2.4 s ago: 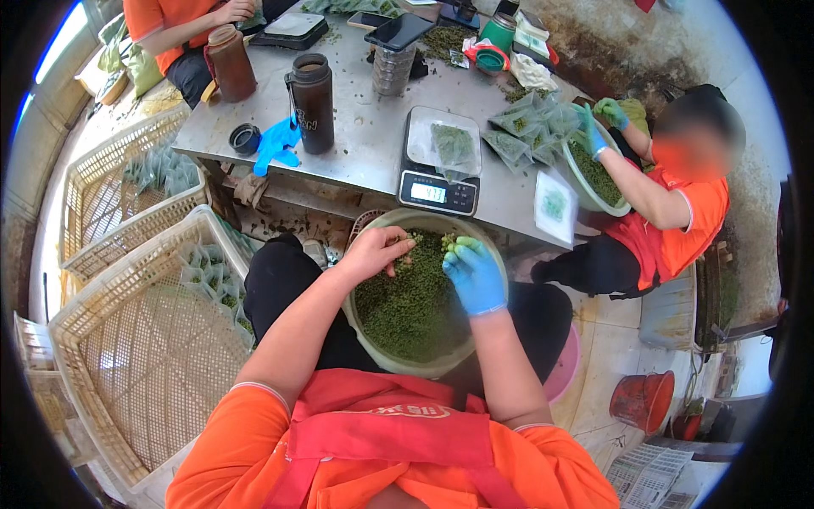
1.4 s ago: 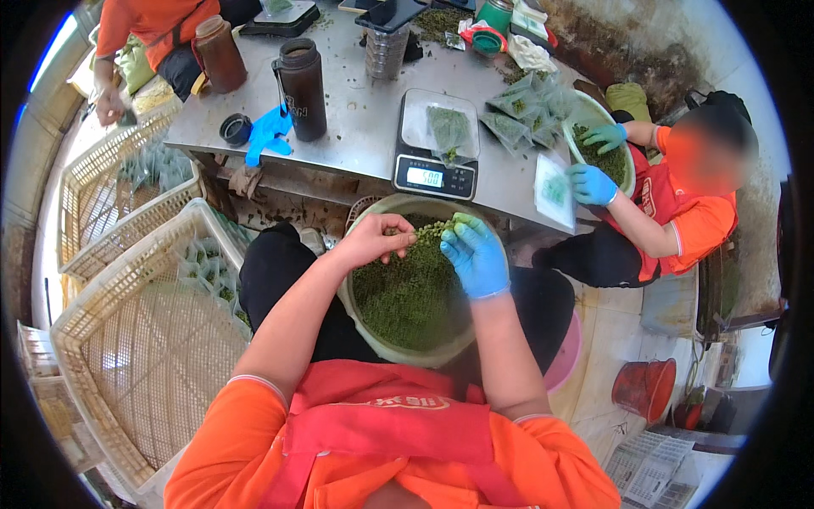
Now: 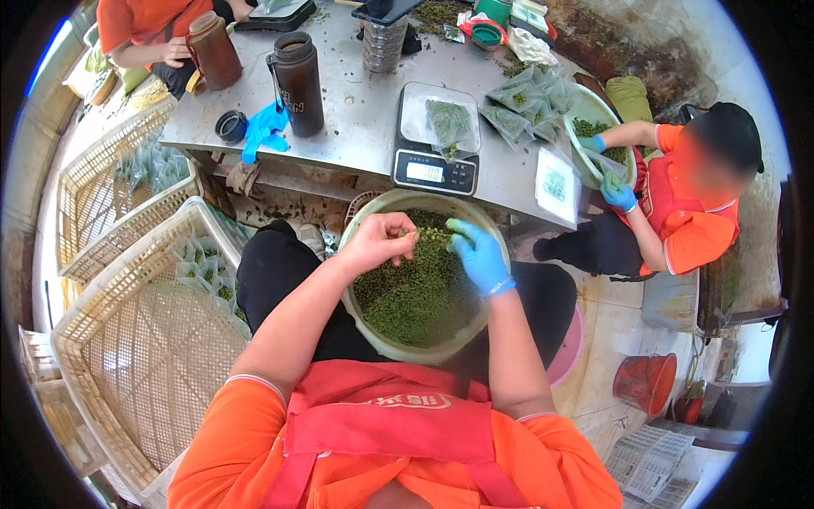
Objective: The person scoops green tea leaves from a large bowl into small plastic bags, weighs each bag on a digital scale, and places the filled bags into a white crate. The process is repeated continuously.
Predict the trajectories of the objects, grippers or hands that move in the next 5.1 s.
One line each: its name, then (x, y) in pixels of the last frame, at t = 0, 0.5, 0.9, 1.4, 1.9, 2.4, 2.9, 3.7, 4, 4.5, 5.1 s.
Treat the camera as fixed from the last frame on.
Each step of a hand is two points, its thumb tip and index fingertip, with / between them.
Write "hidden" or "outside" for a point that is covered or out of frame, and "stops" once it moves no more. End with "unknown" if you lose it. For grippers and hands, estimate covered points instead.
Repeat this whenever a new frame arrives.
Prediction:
small clear bag of green sprigs: (449, 125) (449, 125) (449, 125) (449, 125) (449, 125) (449, 125) (449, 125) (449, 125) (449, 125) (450, 117) (377, 167)
green sprig with buds: (434, 235) (449, 208) (431, 220) (450, 161) hidden hidden hidden hidden hidden hidden hidden
left hand: (417, 237)/(414, 241) (413, 237)/(413, 235) (421, 232)/(423, 235) (422, 243)/(422, 251) (424, 250)/(425, 259) (419, 253)/(412, 243) (418, 245)/(412, 234) (409, 237)/(398, 232) (335, 144)/(336, 155) (375, 172)/(368, 164) (378, 187)/(363, 154)
right hand: (451, 239)/(451, 218) (466, 221)/(457, 218) (450, 228)/(445, 224) (463, 169)/(469, 161) (454, 137)/(500, 106) (440, 207)/(438, 182) (447, 170)/(446, 146) (468, 176)/(465, 163) (448, 200)/(444, 183) (441, 144)/(444, 132) (381, 193)/(374, 181)

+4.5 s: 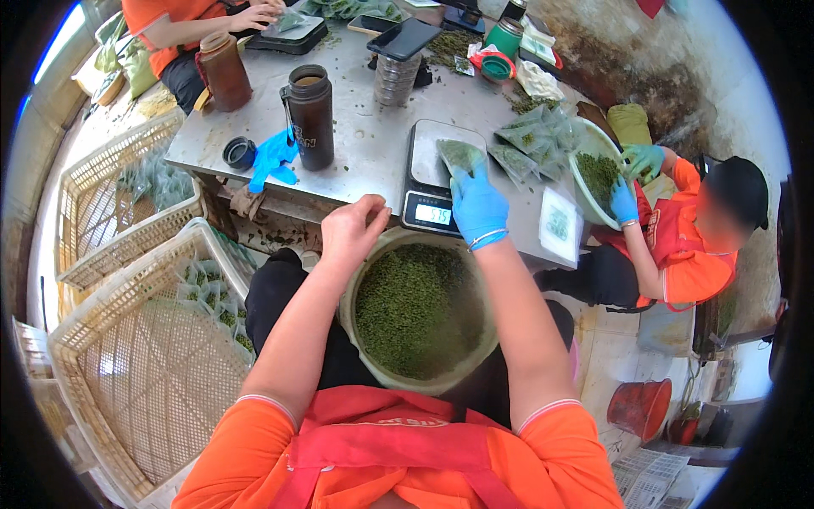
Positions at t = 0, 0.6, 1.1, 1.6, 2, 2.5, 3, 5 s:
small clear bag of green sprigs: (463, 159) (388, 207) (392, 208) (382, 202) (381, 202) (173, 287) (211, 308) hidden
small clear bag of green sprigs: (514, 163) (514, 163) (514, 163) (518, 165) (507, 141) (452, 167) stops
left hand: (387, 211)/(380, 203) (388, 225)/(375, 192) (375, 225)/(374, 192) (392, 216)/(367, 192) (384, 203)/(364, 188) (178, 294)/(174, 285) (230, 310)/(198, 310) (437, 219)/(465, 182)
right hand: (452, 185)/(455, 173) (392, 234)/(385, 221) (391, 242)/(379, 221) (521, 185)/(529, 166) (511, 164)/(506, 151) (448, 275)/(442, 260) (425, 308)/(420, 294) (455, 195)/(459, 199)

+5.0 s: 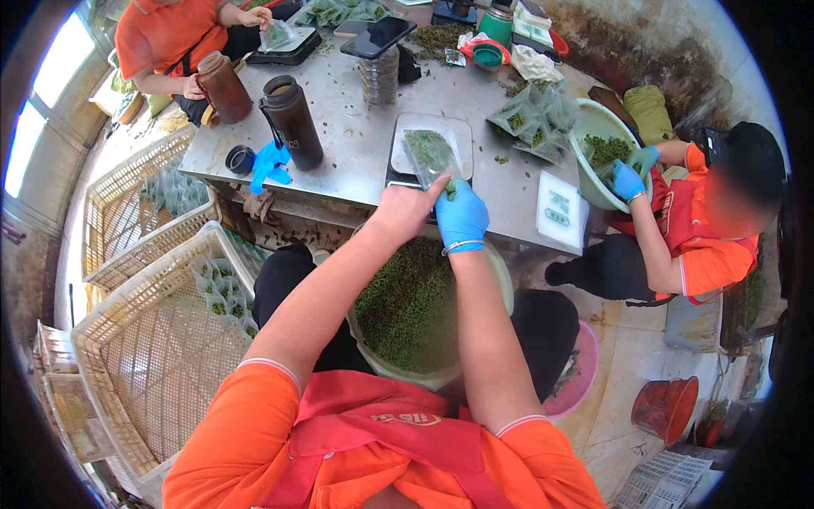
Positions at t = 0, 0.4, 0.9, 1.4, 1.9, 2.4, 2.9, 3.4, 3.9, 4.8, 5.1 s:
small clear bag of green sprigs: (430, 155) (427, 156) (428, 159) (428, 159) (428, 159) (428, 159) (428, 159) (428, 147) (371, 198) (365, 195) (333, 208)
small clear bag of green sprigs: hidden hidden hidden hidden hidden hidden hidden hidden hidden (510, 121) (432, 160)
thin green stem: hidden (446, 201) (447, 258) (447, 318) (584, 312) hidden hidden hidden hidden hidden hidden
left hand: (426, 210)/(449, 171) (424, 204)/(441, 167) (427, 284)/(436, 248) (434, 327)/(423, 324) (430, 186)/(446, 201) (424, 258)/(424, 244) (414, 290)/(436, 268) (366, 204)/(359, 186) (374, 221)/(356, 187) (377, 213)/(348, 185) (333, 204)/(329, 193)
right hand: (441, 185)/(448, 189) (448, 208)/(447, 211) (447, 280)/(453, 273) (468, 316)/(472, 309) (585, 321)/(586, 315) (593, 358)/(599, 350) (528, 290)/(528, 270) (429, 179)/(430, 164) (379, 227)/(374, 214) (495, 127)/(503, 113) (442, 199)/(447, 166)

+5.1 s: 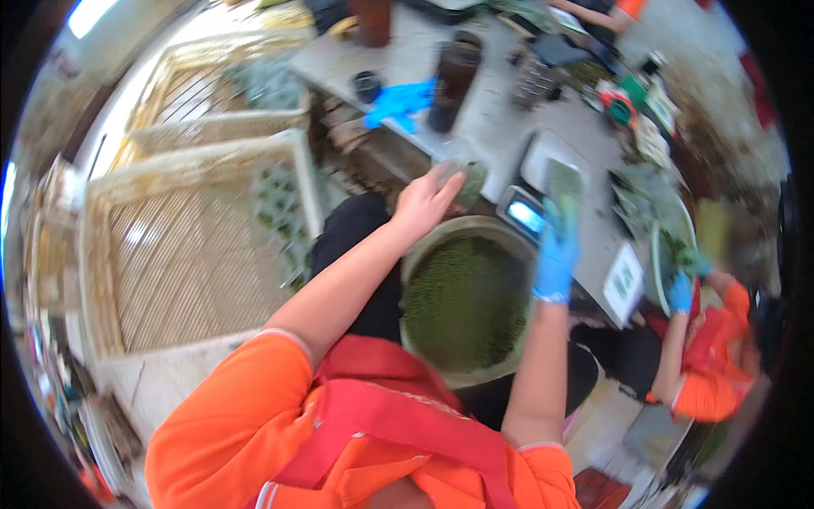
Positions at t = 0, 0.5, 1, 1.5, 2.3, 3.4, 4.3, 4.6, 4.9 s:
small clear bag of green sprigs: (460, 182) (245, 225) hidden hidden hidden hidden hidden hidden hidden
small clear bag of green sprigs: (563, 188) (566, 193) (566, 193) (566, 193) (566, 193) (566, 193) (566, 193) (571, 183) (490, 186)
small green sprig: hidden hidden hidden hidden (515, 268) (551, 230) hidden hidden hidden
left hand: (457, 178)/(451, 163) (256, 233)/(239, 234) (260, 225)/(245, 212) (463, 215)/(463, 205) (487, 270)/(503, 246) (483, 280)/(484, 270) (474, 180)/(475, 166) (488, 204)/(487, 189) (476, 208)/(479, 178)
right hand: (551, 225)/(570, 199) (473, 304)/(473, 287) (430, 349)/(436, 340) (476, 321)/(477, 316) (514, 277)/(523, 267) (543, 246)/(555, 239) (552, 245)/(561, 226) (555, 208)/(559, 192) (499, 212)/(494, 193)

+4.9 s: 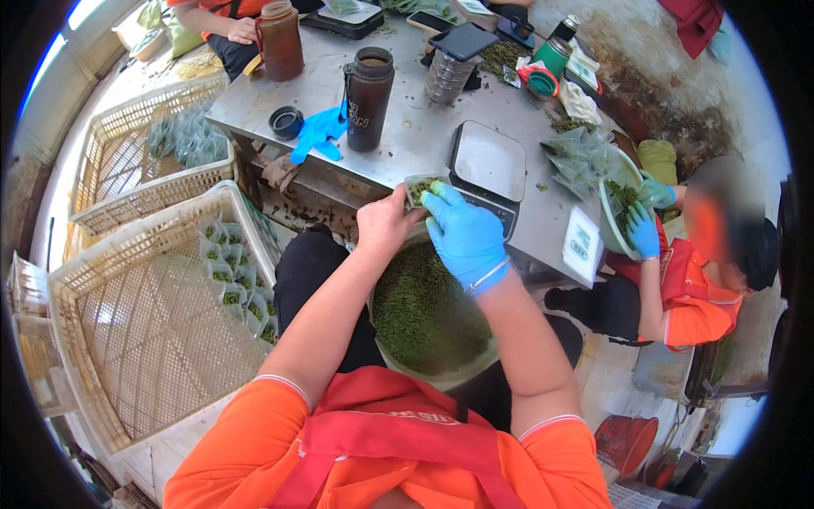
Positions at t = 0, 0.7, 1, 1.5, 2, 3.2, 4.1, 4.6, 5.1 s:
small clear bag of green sprigs: (422, 193) (425, 198) (419, 195) (400, 199) (203, 320) (244, 306) (245, 322) stops
small clear bag of green sprigs: hidden hidden (564, 167) (502, 174) (504, 187) stops
small green sprig: hidden hidden hidden hidden hidden hidden (460, 268) (445, 292) (451, 289)
left hand: (415, 215)/(411, 186) (417, 212)/(412, 183) (422, 212)/(403, 182) (403, 200)/(385, 180) (214, 317)/(204, 318) (239, 319)/(232, 302) (440, 285)/(450, 251) (435, 294)/(439, 285) (440, 290)/(441, 285)
right hand: (437, 215)/(428, 199) (460, 220)/(453, 197) (562, 172)/(566, 162) (500, 203)/(509, 176) (442, 299)/(437, 279) (440, 330)/(440, 322) (463, 275)/(466, 269) (456, 289)/(457, 281) (463, 288)/(463, 280)

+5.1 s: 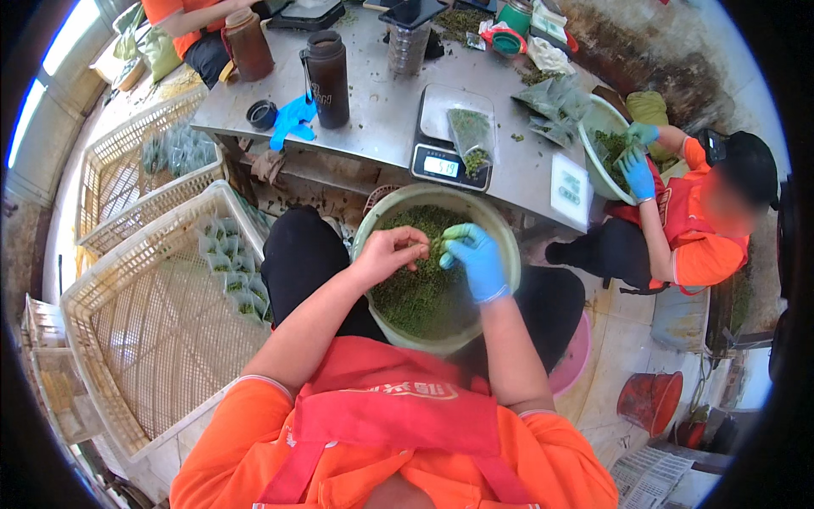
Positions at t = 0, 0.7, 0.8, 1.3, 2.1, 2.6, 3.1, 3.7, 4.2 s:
small clear bag of green sprigs: (469, 137) (469, 137) (469, 137) (469, 137) (469, 137) (469, 137) (469, 137) (472, 125) (399, 157)
small green sprig: (436, 244) (444, 234) (470, 205) (491, 171) hidden hidden hidden hidden hidden
left hand: (425, 247)/(427, 242) (417, 235)/(418, 223) (412, 229)/(412, 213) (415, 235)/(415, 220) (412, 233)/(415, 221) (418, 259)/(424, 241) (420, 260)/(421, 241) (399, 175)/(393, 164) (395, 182)/(387, 153)
right hand: (448, 242)/(447, 234) (454, 232)/(451, 226) (475, 209)/(473, 203) (479, 167)/(496, 165) (413, 302)/(421, 297) (418, 290)/(419, 290) (444, 257)/(445, 253) (464, 151)/(465, 134) (404, 184)/(402, 173)

